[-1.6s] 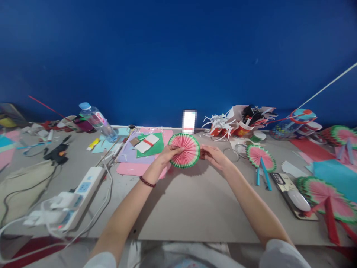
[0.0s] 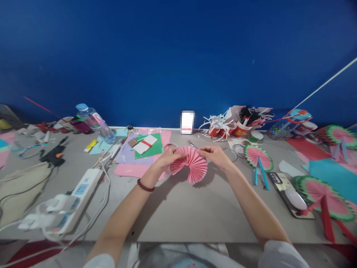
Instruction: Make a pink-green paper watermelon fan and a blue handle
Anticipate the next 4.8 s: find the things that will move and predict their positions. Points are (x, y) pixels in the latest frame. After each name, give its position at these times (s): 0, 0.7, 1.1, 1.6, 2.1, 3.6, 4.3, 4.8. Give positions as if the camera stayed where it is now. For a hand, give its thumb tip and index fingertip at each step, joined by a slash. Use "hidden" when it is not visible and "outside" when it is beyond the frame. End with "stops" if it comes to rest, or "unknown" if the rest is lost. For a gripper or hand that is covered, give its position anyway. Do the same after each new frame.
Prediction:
pink-green pleated paper watermelon fan: (189, 162) (188, 157) (188, 150) (185, 149) (186, 151) (192, 163) (189, 159) (188, 160)
left hand: (189, 154)/(186, 155) (179, 141)/(183, 146) (185, 150)/(186, 149) (185, 148)/(184, 150) (188, 151)/(187, 150) (181, 144)/(184, 148) (190, 154)/(192, 154) (191, 154)/(192, 153)
right hand: (198, 151)/(196, 152) (200, 148)/(199, 149) (202, 144)/(202, 146) (198, 148)/(196, 149) (195, 151)/(195, 153) (199, 153)/(198, 154) (195, 155)/(192, 154) (194, 154)/(193, 153)

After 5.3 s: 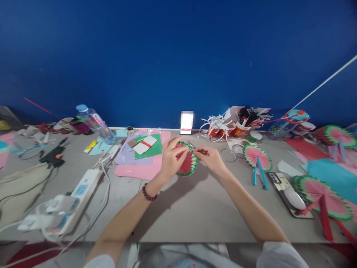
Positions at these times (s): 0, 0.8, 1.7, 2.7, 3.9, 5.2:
pink-green pleated paper watermelon fan: (187, 160) (185, 150) (186, 151) (186, 155) (189, 152) (182, 149)
left hand: (187, 149)/(189, 147) (186, 149)/(185, 152) (187, 151)/(185, 153) (188, 154)/(187, 157) (182, 146)/(182, 145) (178, 145)/(178, 145)
right hand: (193, 152)/(193, 152) (199, 147)/(198, 149) (198, 148)/(198, 147) (198, 152)/(200, 154) (196, 152)/(194, 147) (200, 153)/(193, 152)

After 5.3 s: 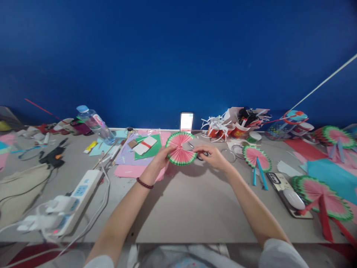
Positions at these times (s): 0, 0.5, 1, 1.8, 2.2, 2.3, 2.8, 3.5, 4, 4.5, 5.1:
pink-green pleated paper watermelon fan: (182, 149) (183, 150) (188, 154) (187, 153) (184, 147) (183, 146) (184, 147) (181, 146) (183, 148) (186, 152) (193, 148)
left hand: (178, 146)/(178, 145) (182, 148)/(181, 147) (185, 153)/(184, 147) (185, 152)/(182, 145) (181, 147)/(179, 144) (181, 146)/(178, 143) (181, 147)/(179, 143) (179, 145)/(178, 142) (180, 147)/(178, 144) (184, 152)/(181, 145) (191, 153)/(190, 148)
right hand: (200, 154)/(192, 153) (198, 150)/(196, 149) (202, 147)/(203, 148) (201, 146)/(201, 145) (199, 147)/(199, 147) (199, 147)/(199, 147) (199, 147)/(201, 148) (200, 151)/(194, 149) (201, 148)/(198, 147) (194, 152)/(189, 152) (193, 151)/(192, 148)

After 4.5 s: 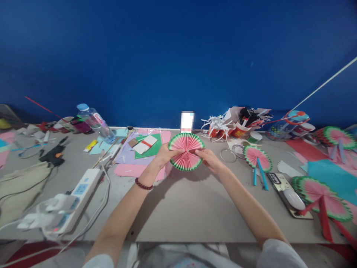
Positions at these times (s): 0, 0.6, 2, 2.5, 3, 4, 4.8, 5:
pink-green pleated paper watermelon fan: (186, 151) (194, 147) stops
left hand: (185, 152)/(182, 144) (192, 153)/(190, 147) (193, 153)/(191, 149) (194, 154)/(191, 151) (195, 154)/(191, 150) (194, 153)/(191, 150) (195, 154)/(193, 148) (193, 152)/(191, 147)
right hand: (195, 152)/(190, 152) (194, 150)/(192, 148) (194, 151)/(195, 149) (195, 150)/(197, 151) (196, 149)/(197, 148) stops

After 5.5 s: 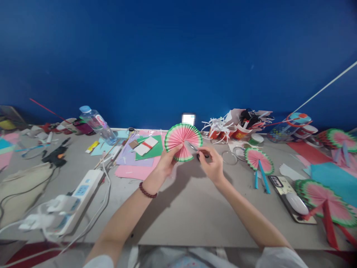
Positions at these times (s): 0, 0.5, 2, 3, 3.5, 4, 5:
pink-green pleated paper watermelon fan: (184, 142) (184, 142) (191, 151) (190, 149) (187, 148) stops
left hand: (182, 145)/(181, 142) (181, 145)/(181, 143) (186, 153)/(184, 142) (185, 150)/(183, 146) stops
right hand: (199, 154)/(199, 149) (199, 155)/(193, 154) (207, 146)/(209, 148) (206, 147)/(206, 146) (204, 148)/(205, 148) stops

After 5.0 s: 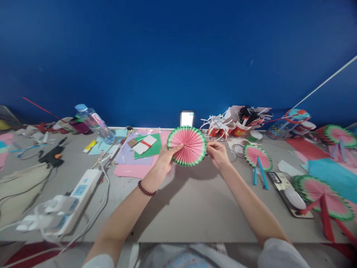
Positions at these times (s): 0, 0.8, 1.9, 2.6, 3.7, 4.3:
pink-green pleated paper watermelon fan: (186, 146) (185, 145) (191, 151) (192, 146) (193, 149) (195, 151)
left hand: (184, 145)/(180, 141) (183, 146)/(179, 140) (189, 152)/(183, 141) (190, 149)/(187, 146) (194, 154)/(190, 149) (195, 154)/(191, 148)
right hand: (204, 147)/(206, 146) (205, 146)/(205, 144) (196, 153)/(192, 151) (200, 148)/(205, 138) (194, 152)/(195, 148) (196, 152)/(197, 148)

